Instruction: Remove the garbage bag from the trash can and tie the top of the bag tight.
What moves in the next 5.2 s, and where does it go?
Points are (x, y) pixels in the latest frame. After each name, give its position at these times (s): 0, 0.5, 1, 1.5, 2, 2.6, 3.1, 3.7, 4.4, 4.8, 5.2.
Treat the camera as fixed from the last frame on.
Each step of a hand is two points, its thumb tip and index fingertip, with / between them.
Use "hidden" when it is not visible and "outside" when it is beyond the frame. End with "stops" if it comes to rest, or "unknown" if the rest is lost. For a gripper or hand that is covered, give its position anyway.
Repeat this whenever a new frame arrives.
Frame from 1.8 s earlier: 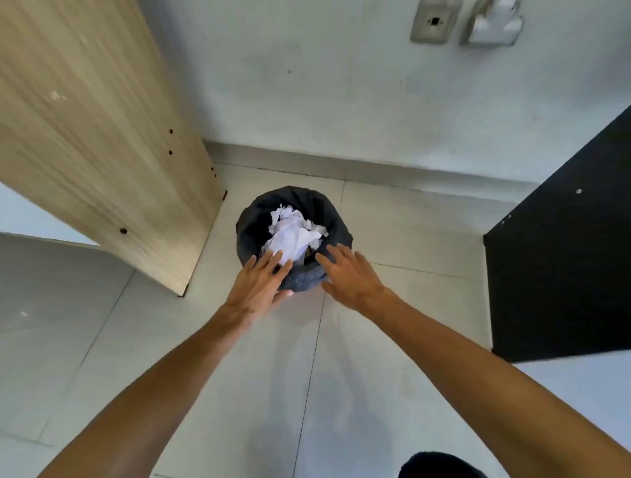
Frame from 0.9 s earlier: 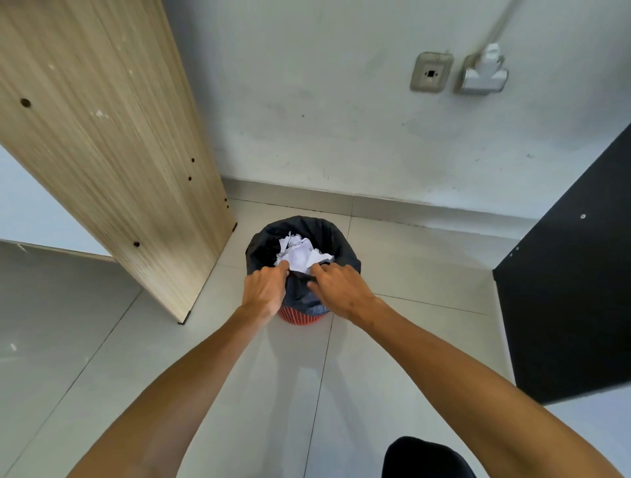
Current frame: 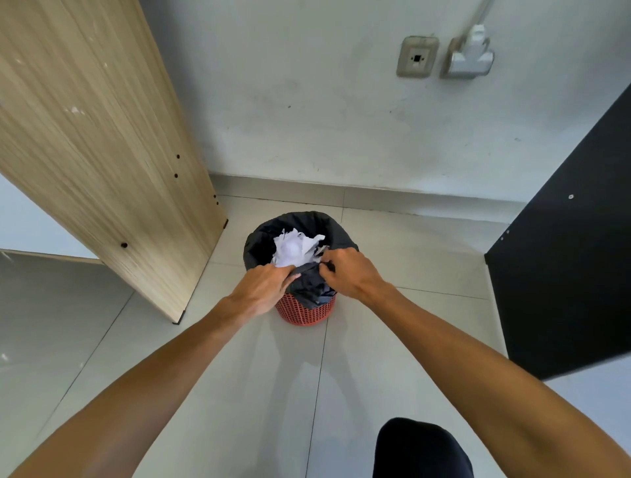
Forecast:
black garbage bag: (301, 257) (300, 268) (315, 270) (322, 272) (318, 269) (320, 269) (324, 268) (311, 259) (299, 251) (290, 238) (288, 255)
left hand: (297, 271)/(289, 270) (297, 276)/(289, 265) (301, 288)/(280, 262) (270, 242)/(259, 252) (259, 244)/(254, 249) (316, 230)/(314, 223) (299, 331)/(313, 249) (289, 234)/(293, 220) (265, 231)/(259, 227) (232, 185)/(235, 166) (223, 178)/(224, 175)
right hand: (325, 261)/(327, 271) (350, 255)/(362, 261) (333, 244)/(330, 240) (331, 267)/(325, 266) (313, 276)/(314, 264) (307, 291)/(303, 276) (359, 241)/(357, 245) (334, 212)/(327, 214) (344, 187)/(330, 184) (376, 141)/(359, 131) (333, 162)/(342, 182)

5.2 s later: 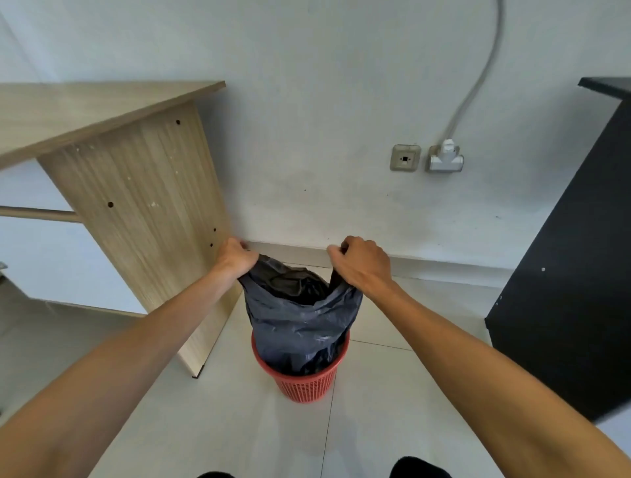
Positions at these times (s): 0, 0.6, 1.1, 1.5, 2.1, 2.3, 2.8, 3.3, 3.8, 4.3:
black garbage bag: (301, 315) (299, 313) (320, 310) (329, 316) (313, 312) (306, 310) (294, 307) (288, 326) (285, 322) (283, 335)
left hand: (253, 253)/(254, 250) (267, 245)/(273, 246) (304, 301)/(293, 234) (313, 328)/(295, 239) (307, 276)/(318, 277) (299, 270)/(310, 276) (266, 259)/(265, 242) (277, 322)/(294, 288) (280, 285)/(291, 286) (258, 359)/(292, 326)
right hand: (336, 245)/(344, 258) (320, 282)/(324, 279) (314, 227)/(330, 224) (361, 295)/(365, 295) (345, 289)/(373, 252) (314, 347)/(348, 283) (276, 314)/(290, 301) (277, 326)/(287, 307) (264, 335)/(290, 304) (275, 345)/(282, 321)

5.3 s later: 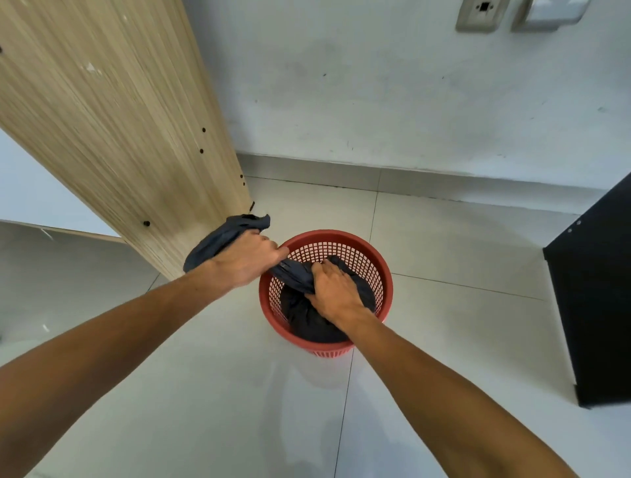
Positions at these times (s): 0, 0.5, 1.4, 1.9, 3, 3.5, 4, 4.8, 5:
black garbage bag: (314, 293) (317, 294) (326, 314) (341, 295) (325, 297) (329, 298) (332, 289) (328, 327) (323, 324)
left hand: (266, 257)/(275, 253) (243, 255)/(240, 252) (328, 243)/(308, 280) (313, 288)/(321, 289) (309, 299)/(314, 301) (324, 265)/(322, 267) (328, 267)/(322, 263) (311, 308)/(311, 276) (309, 317)/(306, 273)
right hand: (306, 292)/(314, 269) (298, 289)/(305, 262) (301, 292)/(310, 290) (354, 312)/(364, 299) (321, 263)/(299, 243) (343, 276)/(378, 241) (322, 250)/(343, 265) (309, 275)/(304, 289) (320, 275)/(303, 283)

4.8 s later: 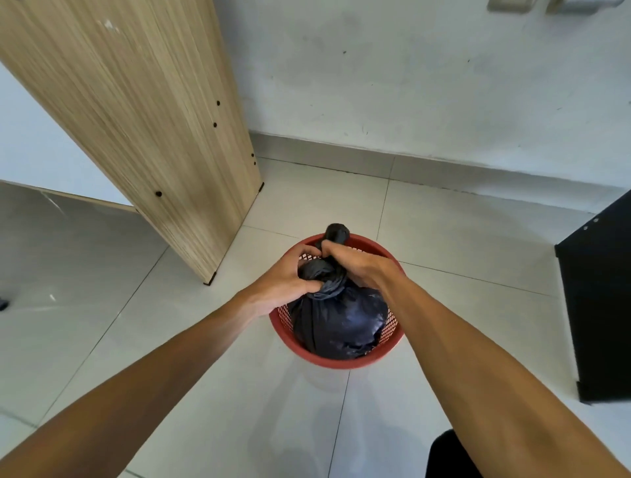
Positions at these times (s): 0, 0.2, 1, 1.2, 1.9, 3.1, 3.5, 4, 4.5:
black garbage bag: (336, 307) (331, 305) (327, 308) (328, 311) (328, 319) (327, 322) (325, 325) (333, 332) (335, 338)
left hand: (321, 288)/(322, 256) (318, 297)/(318, 252) (312, 291)/(316, 255) (317, 297)/(326, 261) (312, 297)/(324, 260) (321, 277)/(322, 275) (315, 284)/(315, 277) (316, 284)/(323, 288) (317, 290)/(320, 286)
right hand: (320, 255)/(314, 269) (331, 256)/(313, 263) (328, 257)/(315, 268) (330, 269)/(325, 265) (321, 284)/(314, 282) (329, 277)/(323, 274) (326, 280)/(318, 277) (330, 288)/(322, 290) (337, 297)/(344, 270)

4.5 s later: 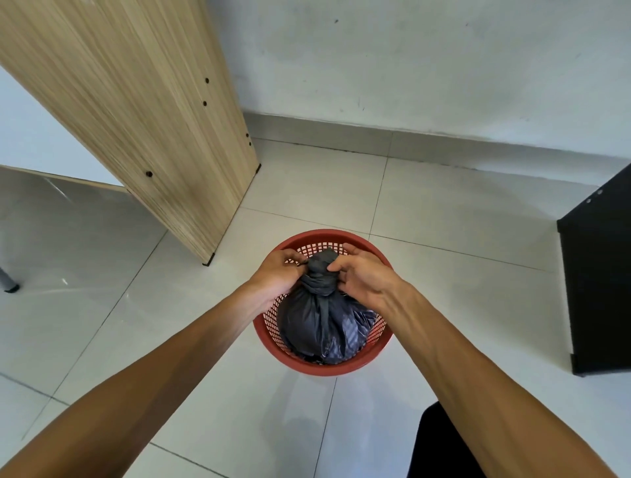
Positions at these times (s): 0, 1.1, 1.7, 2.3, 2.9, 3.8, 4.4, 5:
black garbage bag: (324, 311) (330, 313) (331, 315) (324, 320) (326, 327) (332, 319) (336, 313) (339, 316)
left hand: (306, 266)/(309, 262) (334, 284)/(328, 252) (320, 283)/(324, 285) (313, 276)/(320, 271) (311, 288)/(330, 272) (343, 299)/(343, 278) (364, 293)/(357, 269) (360, 299)/(353, 278)
right hand: (325, 272)/(334, 246) (338, 286)/(329, 279) (329, 285)/(326, 277) (338, 275)/(339, 274) (327, 277)/(324, 281) (338, 277)/(348, 295) (352, 270)/(354, 266) (350, 286)/(364, 302)

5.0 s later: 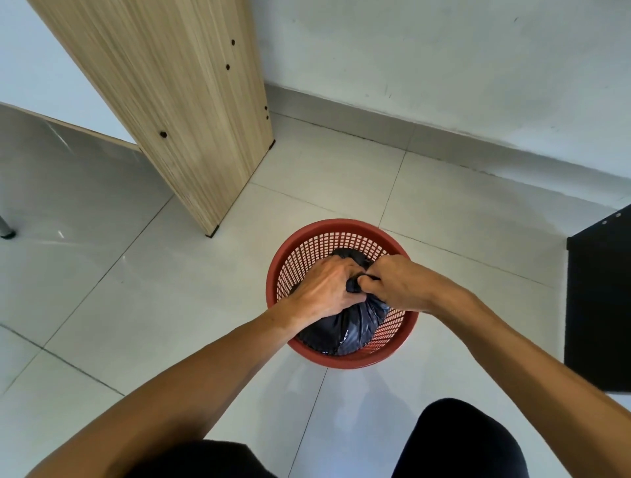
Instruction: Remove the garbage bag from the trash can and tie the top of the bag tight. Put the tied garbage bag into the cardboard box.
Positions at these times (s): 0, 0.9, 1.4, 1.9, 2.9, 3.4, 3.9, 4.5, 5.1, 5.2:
black garbage bag: (343, 306) (339, 304) (342, 323) (344, 321) (340, 307) (337, 296) (357, 247) (359, 242) (387, 147) (398, 83)
left hand: (366, 291)/(361, 270) (346, 258)/(355, 270) (345, 276)/(364, 262) (371, 292)/(369, 289) (330, 333)/(338, 274) (306, 259)/(322, 223) (316, 245)/(311, 199) (372, 208)/(351, 190) (324, 121)/(332, 167) (328, 54)/(342, 126)
right hand: (360, 278)/(372, 296) (358, 259)/(355, 263) (364, 274)/(367, 269) (365, 265)/(365, 270) (330, 342)/(334, 267) (353, 300)/(349, 267) (393, 264)/(396, 223) (387, 229)/(412, 174) (451, 133)/(484, 67) (491, 46)/outside

